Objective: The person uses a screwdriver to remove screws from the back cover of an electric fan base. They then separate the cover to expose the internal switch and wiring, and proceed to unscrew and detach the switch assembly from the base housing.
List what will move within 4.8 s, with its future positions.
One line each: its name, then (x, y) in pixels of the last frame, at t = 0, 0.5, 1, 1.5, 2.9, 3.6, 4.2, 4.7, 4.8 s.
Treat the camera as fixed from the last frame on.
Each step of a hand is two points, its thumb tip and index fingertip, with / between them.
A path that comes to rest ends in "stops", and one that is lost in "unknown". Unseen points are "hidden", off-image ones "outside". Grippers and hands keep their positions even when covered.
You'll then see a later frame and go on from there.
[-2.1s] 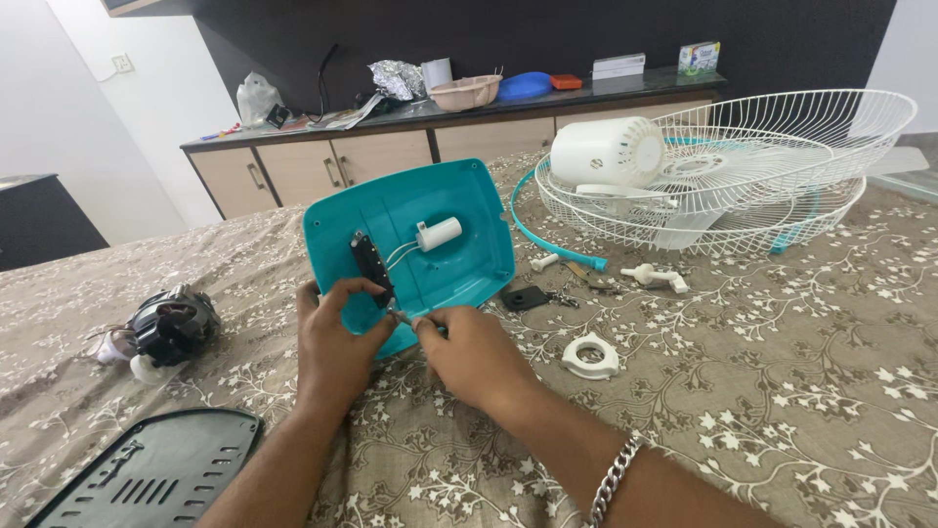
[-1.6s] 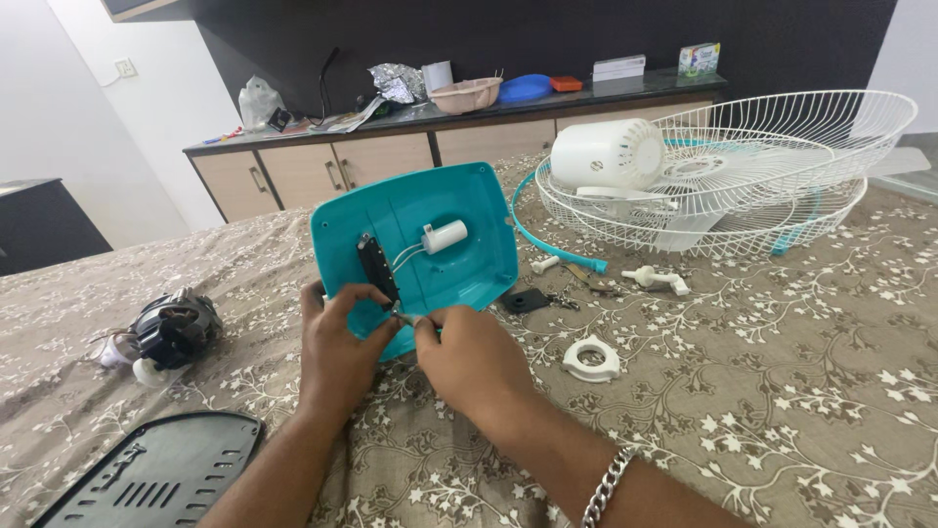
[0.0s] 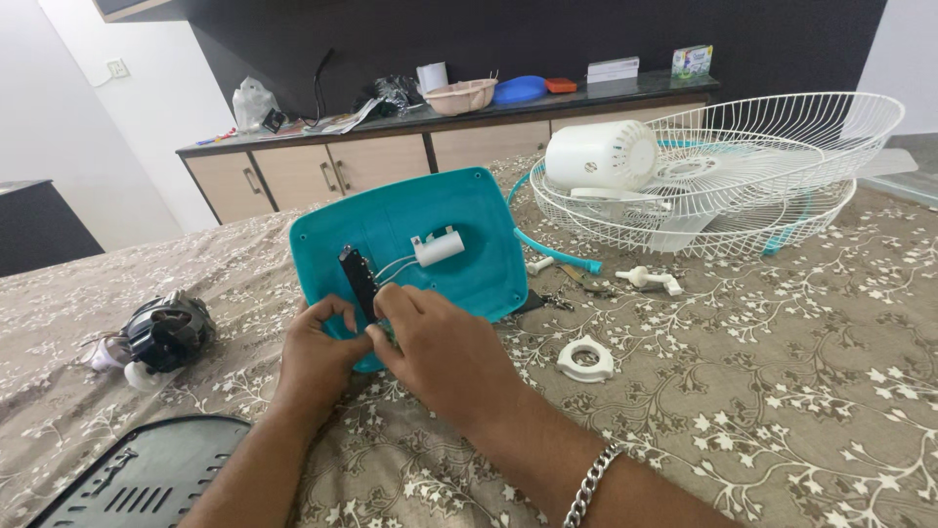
green-handled screwdriver: (384, 329) hidden hidden hidden hidden hidden (357, 379) stops
left hand: (372, 338)/(350, 332) (371, 339)/(354, 325) (372, 339)/(356, 297) (377, 338)/(359, 303) (381, 334)/(362, 300) (378, 338)/(367, 313) stops
right hand: (370, 335)/(387, 313) (368, 365)/(335, 349) (367, 385)/(334, 367) (366, 382)/(333, 374) (363, 388)/(319, 368) (372, 385)/(337, 377) (381, 375)/(339, 366) (378, 383)/(353, 361) (371, 382)/(348, 365)

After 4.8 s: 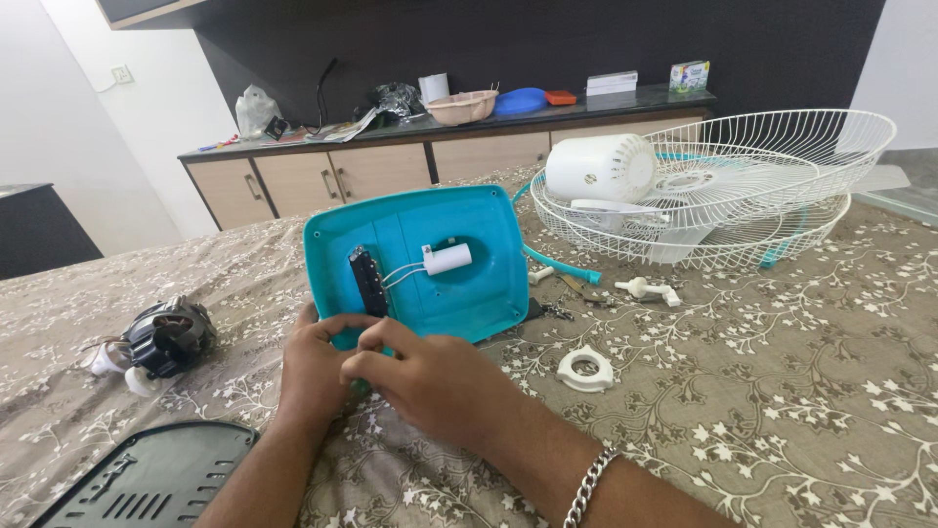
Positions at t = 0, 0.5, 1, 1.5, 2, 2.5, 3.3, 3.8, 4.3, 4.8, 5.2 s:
teal plastic fan base: (418, 270) (413, 272) (407, 272) (406, 271) (405, 274) (404, 274) (405, 273) (403, 274) (400, 278) (385, 283) (382, 288)
green-handled screwdriver: (361, 381) (379, 338) (394, 324) (406, 350) (414, 374) (413, 375) (415, 374) (429, 326) (461, 291) (438, 292) (436, 275)
left hand: (375, 347)/(373, 321) (373, 346)/(370, 318) (376, 337)/(362, 324) (381, 330)/(359, 333) (386, 335)/(355, 332) (356, 325)/(345, 327) (231, 457)/(228, 437) (296, 293)/(256, 275) (380, 284)/(297, 265) (364, 286)/(273, 241) (407, 286)/(390, 256)
right hand: (372, 389)/(349, 372) (376, 356)/(371, 328) (385, 339)/(389, 312) (413, 367)/(411, 344) (420, 386)/(427, 371) (422, 389)/(427, 369) (422, 389)/(427, 369) (405, 319)/(422, 301) (444, 285)/(448, 279) (422, 294)/(442, 289) (425, 286)/(432, 270)

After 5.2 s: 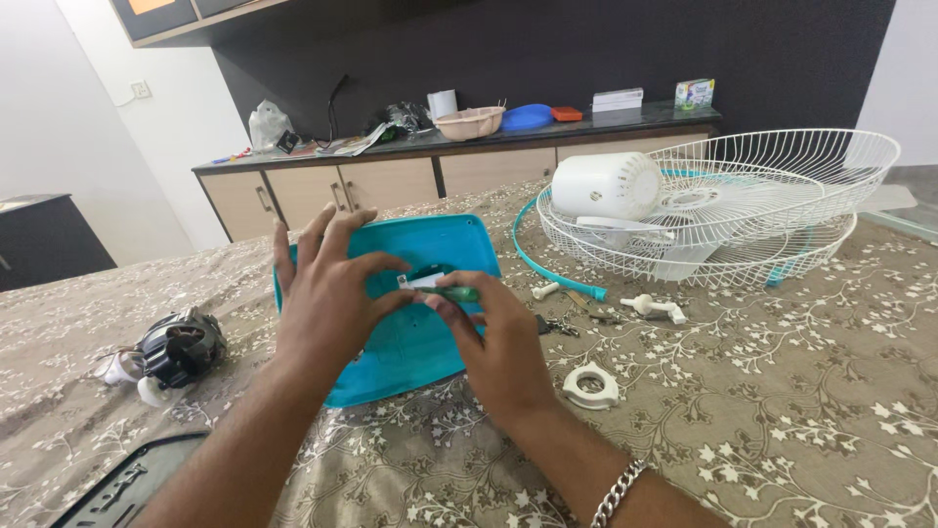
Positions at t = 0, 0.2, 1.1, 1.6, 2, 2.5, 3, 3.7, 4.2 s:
green-handled screwdriver: (444, 292) (436, 306) (428, 305) hidden hidden hidden hidden (407, 301) hidden
left hand: (415, 302)/(399, 272) (407, 297)/(401, 279) (404, 294)/(404, 275) (395, 297)/(399, 284) (393, 303)/(400, 261) (392, 287)/(398, 267) (389, 293)/(396, 279) (385, 299)/(385, 282) (387, 309)/(397, 268)
right hand: (433, 303)/(440, 287) (422, 313)/(432, 297) (412, 306)/(427, 295) (395, 321)/(381, 287) (397, 315)/(367, 284) (402, 318)/(359, 283) (397, 326)/(362, 291) (398, 335)/(365, 303) (382, 336)/(371, 304)

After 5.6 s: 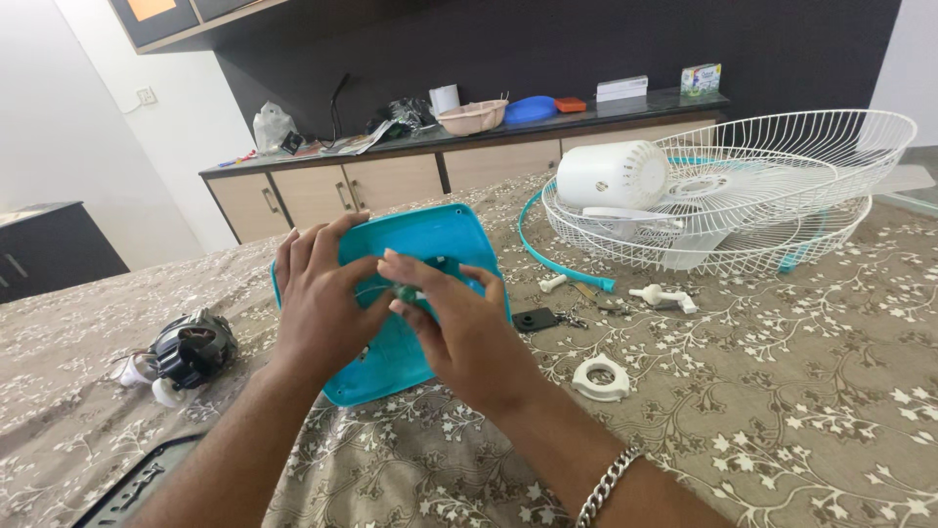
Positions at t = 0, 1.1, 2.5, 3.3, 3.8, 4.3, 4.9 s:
green-handled screwdriver: (406, 293) (438, 305) stops
right hand: (400, 312)/(388, 268) (428, 315)/(442, 265) (443, 306)/(437, 275) (425, 308)/(439, 282) stops

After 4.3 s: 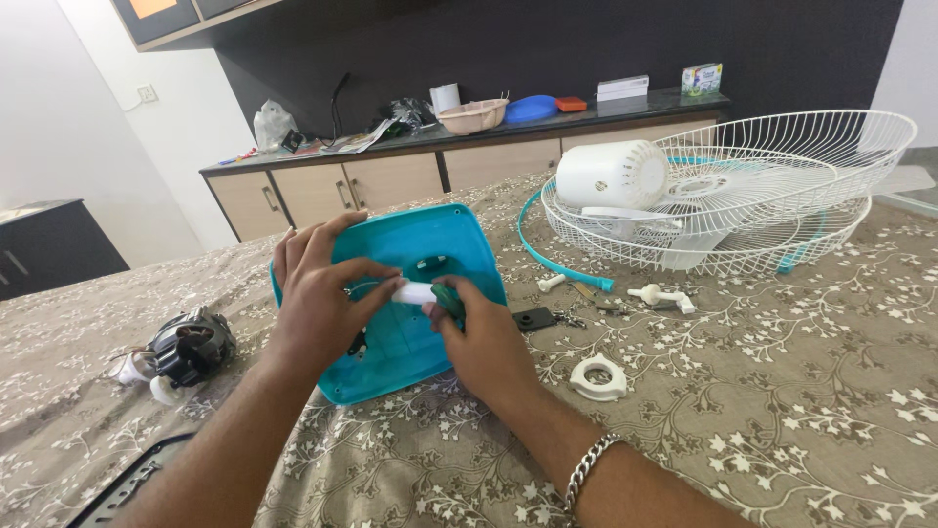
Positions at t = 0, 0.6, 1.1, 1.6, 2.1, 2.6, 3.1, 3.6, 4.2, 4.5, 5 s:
teal plastic fan base: (390, 299) (392, 299) (392, 297) (394, 299) (397, 299) (395, 300) (396, 298) (408, 288) (413, 286) (412, 288) (429, 276)
green-handled screwdriver: (447, 299) (444, 300) (443, 301) (448, 301) (449, 302) (448, 302) (458, 288) (471, 285) (468, 286) (434, 309) (450, 316)
white cylindrical capacitor: (413, 293) (412, 294) (413, 293) (413, 288) (409, 288) (409, 290) (419, 283) (437, 297) (411, 373) stops
left hand: (399, 287)/(387, 277) (401, 284)/(394, 271) (411, 283)/(387, 276) (319, 247)/(314, 245) (254, 445)/(258, 438) (250, 345)/(244, 344) (364, 307)/(313, 292) (374, 301)/(294, 274) (374, 306)/(340, 270) (374, 313)/(339, 267) (386, 318)/(358, 279)
right hand: (428, 309)/(437, 286) (425, 308)/(436, 285) (423, 310)/(436, 289) (426, 306)/(435, 283) (427, 307)/(437, 286) (426, 309)/(438, 286) (437, 291)/(437, 273) (455, 284)/(467, 286) (456, 287)/(452, 300) (409, 313)/(413, 311) (422, 317)/(438, 316)

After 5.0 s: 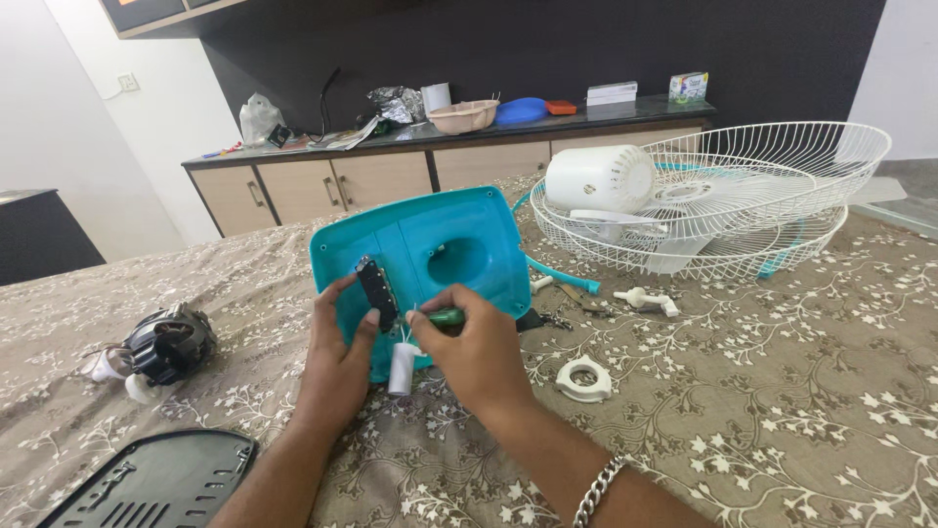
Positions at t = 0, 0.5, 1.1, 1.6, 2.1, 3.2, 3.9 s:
green-handled screwdriver: (440, 317) (439, 291) (423, 291) (410, 311) (396, 309) (407, 310) (388, 309)
left hand: (374, 318)/(347, 278) (368, 315)/(351, 276) (366, 310)/(339, 263) (375, 316)/(336, 266) (385, 316)/(345, 258) (384, 310)/(345, 268) (377, 316)/(340, 279)
right hand: (412, 317)/(428, 316) (436, 299)/(442, 290) (436, 294)/(418, 310) (395, 317)/(409, 303) (386, 323)/(381, 288) (410, 318)/(425, 316) (400, 317)/(381, 326)

